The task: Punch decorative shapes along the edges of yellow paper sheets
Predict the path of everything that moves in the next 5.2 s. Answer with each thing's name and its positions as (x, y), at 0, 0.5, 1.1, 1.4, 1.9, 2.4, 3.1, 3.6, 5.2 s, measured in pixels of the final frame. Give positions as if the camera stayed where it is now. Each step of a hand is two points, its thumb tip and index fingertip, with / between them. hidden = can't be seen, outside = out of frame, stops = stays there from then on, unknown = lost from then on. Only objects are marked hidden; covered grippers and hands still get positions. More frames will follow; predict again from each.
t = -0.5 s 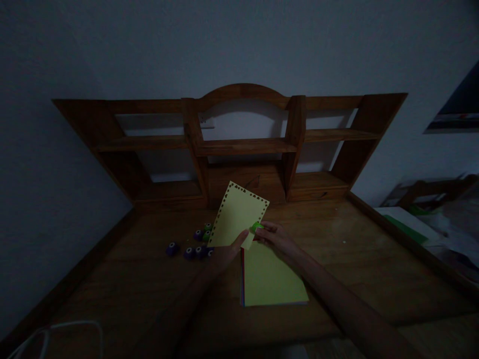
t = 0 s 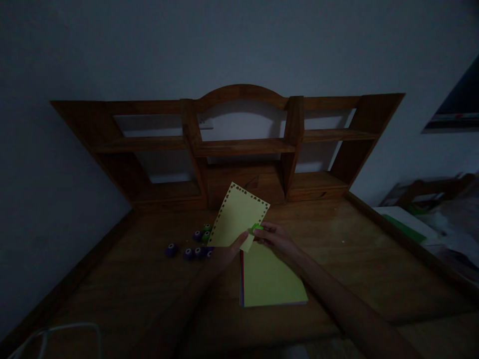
small green craft punch: (255, 229) (256, 230) (257, 229) (256, 230) (256, 230) (256, 230) (256, 228) (262, 220) (245, 222)
right hand: (256, 232)/(254, 230) (254, 233)/(253, 231) (255, 232)/(254, 231) (255, 232)/(255, 232) (255, 231)/(255, 230) (255, 231)/(255, 230) (255, 231)/(255, 227) (262, 222)/(260, 221) (242, 230)/(245, 223)

